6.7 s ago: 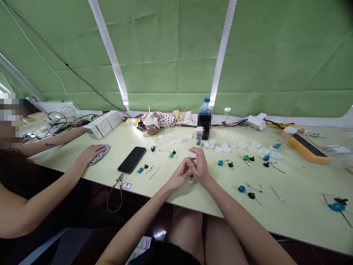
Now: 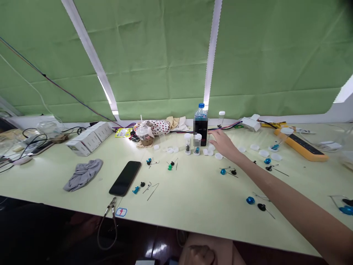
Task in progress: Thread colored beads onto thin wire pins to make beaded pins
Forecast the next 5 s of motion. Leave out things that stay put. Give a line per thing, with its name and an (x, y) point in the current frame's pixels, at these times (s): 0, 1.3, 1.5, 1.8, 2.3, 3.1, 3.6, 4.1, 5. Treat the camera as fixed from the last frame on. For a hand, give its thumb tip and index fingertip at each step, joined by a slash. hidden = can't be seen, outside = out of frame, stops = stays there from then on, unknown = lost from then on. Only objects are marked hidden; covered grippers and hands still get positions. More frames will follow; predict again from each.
empty clear plastic tube: (212, 139) (207, 162) (205, 172) (197, 186) (197, 190) (199, 192) stops
white plastic tube cap: hidden (203, 179) (207, 183) (209, 191) (207, 192) (206, 185) (203, 182) stops
translucent blue bead: (223, 172) (223, 172) (223, 172) (223, 172) (223, 172) (223, 172) (223, 172) (223, 172) (209, 176)
black plastic bead piece: (234, 172) (234, 172) (234, 172) (234, 172) (234, 172) (234, 172) (234, 172) (232, 172) (210, 171)
thin wire pin: (228, 169) (228, 169) (228, 169) (228, 169) (228, 169) (228, 169) (228, 169) (228, 168) (205, 171)
left hand: (216, 258)/(212, 264) (209, 182)/(198, 163) (206, 185)/(206, 175) (199, 197)/(199, 189) (202, 202)/(198, 194) (202, 205)/(199, 200) (204, 208)/(199, 195) (204, 209)/(200, 198) (204, 211)/(200, 199)
right hand: (211, 140)/(208, 134) (201, 161)/(202, 158) unknown

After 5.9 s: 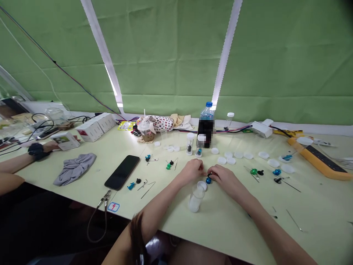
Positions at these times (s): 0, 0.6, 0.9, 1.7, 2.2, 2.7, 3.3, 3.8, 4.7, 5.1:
translucent blue bead: (208, 180) (208, 180) (208, 180) (211, 176) (207, 166) stops
black plastic bead piece: (210, 174) (216, 178) (218, 182) (218, 175) (215, 167) (214, 166) (215, 166) (212, 169) stops
thin wire pin: (204, 175) (207, 171) (206, 168) hidden hidden hidden hidden hidden hidden hidden
left hand: (205, 173)/(204, 171) (198, 169)/(199, 170) (195, 169)/(199, 168) (212, 180)/(214, 179) (208, 163)/(209, 164) (209, 165)/(208, 164) (210, 165)/(210, 164) (210, 166)/(208, 167) (209, 165)/(208, 166) (208, 163)/(210, 164)
right hand: (212, 174)/(209, 177) (220, 177)/(219, 182) (220, 180)/(220, 184) (219, 177)/(217, 177) (215, 169)/(214, 167) (215, 168)/(213, 164) (217, 168)/(213, 168) (216, 171)/(212, 173) (219, 173)/(210, 169) (219, 170)/(212, 166)

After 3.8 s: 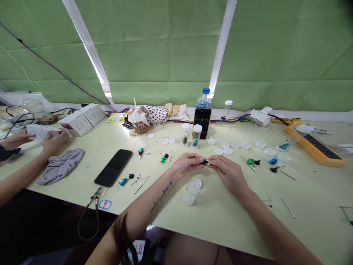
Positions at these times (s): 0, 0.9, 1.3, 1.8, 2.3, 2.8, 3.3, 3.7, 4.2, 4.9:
left hand: (205, 160)/(204, 160) (205, 159)/(204, 159) (203, 156)/(206, 157) (205, 158)/(203, 158) (205, 159)/(202, 160) (206, 162)/(204, 159) (210, 164)/(207, 160) (211, 164)/(208, 160) (211, 166)/(210, 162) (208, 163)/(212, 163)
right hand: (212, 164)/(207, 167) (215, 166)/(205, 162) (215, 164)/(208, 159) (214, 165)/(206, 161) (216, 166)/(206, 163) (214, 165)/(207, 162) (214, 163)/(209, 160) (213, 162)/(213, 158) (213, 161)/(213, 161) (212, 159)/(212, 163)

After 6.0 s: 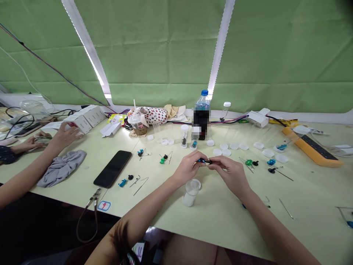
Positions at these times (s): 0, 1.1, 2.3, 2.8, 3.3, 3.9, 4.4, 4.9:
right hand: (212, 164)/(208, 162) (209, 164)/(209, 156) (210, 162)/(210, 155) (211, 164)/(208, 163) stops

